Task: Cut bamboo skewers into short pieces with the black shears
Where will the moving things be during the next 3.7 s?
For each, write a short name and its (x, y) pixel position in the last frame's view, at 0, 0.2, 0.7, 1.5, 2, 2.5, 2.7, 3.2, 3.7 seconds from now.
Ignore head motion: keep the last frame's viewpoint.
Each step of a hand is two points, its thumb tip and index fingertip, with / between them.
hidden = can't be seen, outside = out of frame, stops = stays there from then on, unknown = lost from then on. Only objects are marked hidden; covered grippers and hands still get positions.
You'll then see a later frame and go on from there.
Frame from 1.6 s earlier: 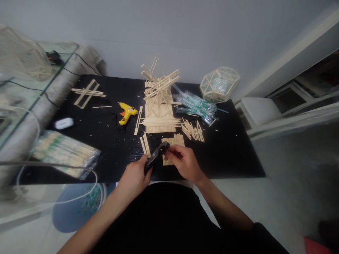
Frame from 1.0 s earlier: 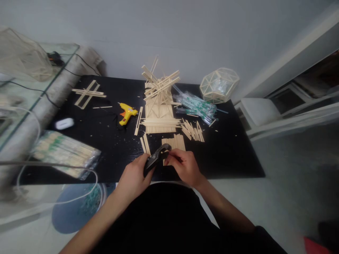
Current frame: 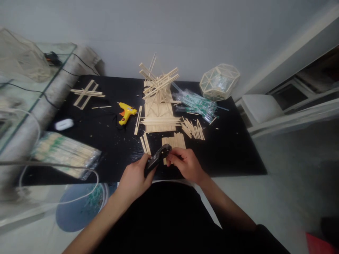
black shears: (158, 157) (158, 158) (157, 157) (158, 158) (158, 158) (158, 157) (155, 155) (146, 153) (147, 154)
left hand: (154, 165)/(152, 165) (156, 166)/(154, 165) (156, 165)/(155, 162) (154, 166)/(154, 166) (154, 166)/(152, 169) (151, 169)/(154, 168) (149, 166)/(150, 167) (141, 163)/(138, 165) (142, 163)/(140, 164)
right hand: (166, 154)/(168, 164) (166, 154)/(168, 166) (165, 153)/(168, 166) (166, 154)/(166, 165) (166, 152)/(166, 163) (165, 152)/(166, 163) (166, 154)/(165, 163) (167, 140)/(161, 136) (163, 138)/(161, 135)

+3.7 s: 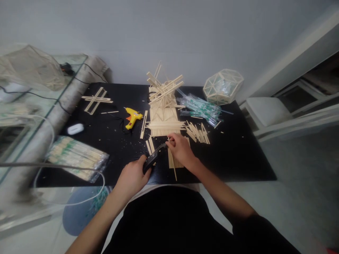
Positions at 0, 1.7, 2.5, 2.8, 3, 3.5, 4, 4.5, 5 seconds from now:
black shears: (153, 157) (137, 143) (141, 143) (142, 145) (142, 144) (130, 150) (125, 157) (102, 147) (119, 135)
bamboo skewer: (173, 164) (172, 160) (172, 161) (172, 158) (172, 157) (151, 168) (144, 159) (130, 160) (139, 151)
left hand: (148, 167)/(146, 167) (140, 150)/(138, 152) (142, 150)/(139, 153) (142, 151)/(139, 154) (142, 151)/(139, 154) (148, 160)/(144, 154) (144, 160)/(140, 162) (129, 153)/(122, 155) (137, 143)/(133, 148)
right hand: (168, 142)/(166, 139) (226, 94)/(227, 88) (171, 156)/(169, 153) (174, 156)/(169, 152) (173, 156)/(168, 152) (153, 163)/(152, 157) (145, 161)/(144, 161) (153, 148)/(152, 144) (153, 153)/(151, 154)

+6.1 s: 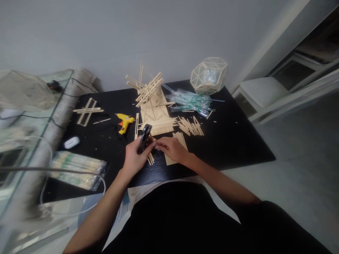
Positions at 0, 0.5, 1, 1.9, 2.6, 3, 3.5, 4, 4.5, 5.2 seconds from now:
black shears: (144, 138) (146, 142) (142, 142) (129, 141) (138, 143) (139, 141) (129, 144) (140, 140) stops
left hand: (154, 143)/(152, 142) (156, 145)/(154, 143) (150, 148)/(150, 142) (140, 148)/(137, 144) (155, 147)/(147, 147) (151, 147)/(147, 144) (141, 151)/(136, 148) (153, 146)/(148, 144) stops

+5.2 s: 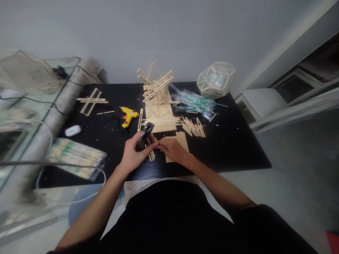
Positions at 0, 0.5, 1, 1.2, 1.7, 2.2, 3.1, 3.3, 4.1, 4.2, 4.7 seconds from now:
black shears: (145, 136) (136, 144) (147, 143) (147, 143) (147, 144) (144, 143) (141, 150) (145, 150) (153, 151) stops
bamboo skewer: (156, 142) (153, 137) (152, 138) (152, 138) (151, 138) (148, 138) (154, 143) (154, 148) (159, 148) stops
short bamboo stick: hidden (154, 140) hidden hidden hidden hidden (160, 152) stops
left hand: (157, 144)/(152, 141) (134, 152)/(130, 145) (137, 153)/(137, 142) (136, 153)/(137, 144) (129, 153)/(134, 152) (128, 153)/(133, 147) (144, 153)/(139, 163) (148, 153)/(142, 164) (154, 156)/(149, 160) (154, 157)/(150, 160) (154, 154)/(148, 161)
right hand: (156, 146)/(155, 148) (155, 146)/(153, 147) (154, 146)/(154, 148) (154, 146)/(154, 148) (155, 146)/(155, 149) (153, 147)/(154, 149) (155, 143)/(155, 147) (153, 148)/(152, 151) (159, 148)/(160, 156) (160, 149)/(161, 157) (161, 148)/(160, 154)

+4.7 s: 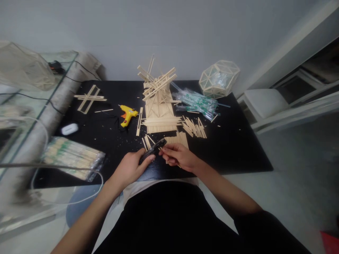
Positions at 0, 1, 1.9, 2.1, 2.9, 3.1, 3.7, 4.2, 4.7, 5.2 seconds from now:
black shears: (153, 150) (153, 149) (155, 149) (157, 143) (162, 126) (162, 126) (162, 125) (162, 125) (156, 121) (143, 113)
bamboo skewer: (160, 150) (164, 151) (164, 151) (163, 148) (169, 127) (169, 127) (169, 127) (169, 127) (170, 127) (167, 134)
left hand: (154, 155)/(147, 162) (154, 154)/(145, 153) (156, 155)/(146, 155) (158, 149)/(148, 150) (163, 130)/(156, 131) (163, 131)/(155, 132) (163, 130)/(155, 130) (163, 130)/(155, 131) (159, 124)/(153, 131) (141, 112)/(151, 126)
right hand: (162, 149)/(161, 155) (164, 150)/(162, 148) (164, 150)/(163, 153) (164, 144)/(164, 145) (169, 125)/(169, 127) (169, 125)/(168, 127) (169, 124)/(168, 127) (169, 125)/(168, 127) (170, 124)/(167, 119) (163, 132)/(166, 127)

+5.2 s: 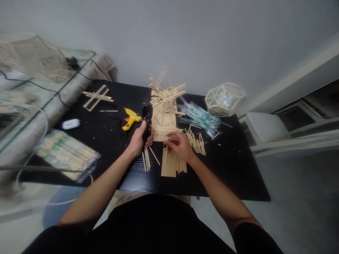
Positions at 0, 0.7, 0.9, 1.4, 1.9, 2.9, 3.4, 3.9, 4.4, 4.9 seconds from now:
black shears: (147, 121) (142, 121) (140, 120) (138, 119) (135, 118) (139, 119) (142, 120) stops
bamboo skewer: (167, 145) (155, 156) (154, 157) (151, 153) (148, 156) stops
left hand: (146, 120)/(152, 135) (140, 118)/(148, 132) (138, 116)/(147, 131) (135, 114)/(146, 130) (132, 113)/(144, 128) (137, 117)/(146, 128) (141, 119)/(148, 131) (142, 120)/(149, 132) (143, 120)/(148, 133) (141, 120)/(146, 133)
right hand: (164, 142)/(167, 137) (152, 150)/(151, 144) (152, 157)/(150, 148) (150, 155)/(148, 150) (147, 170)/(144, 157) (146, 171)/(143, 160) (145, 171)/(142, 160) (142, 172)/(142, 160) (139, 173)/(139, 159) (140, 175)/(138, 159)

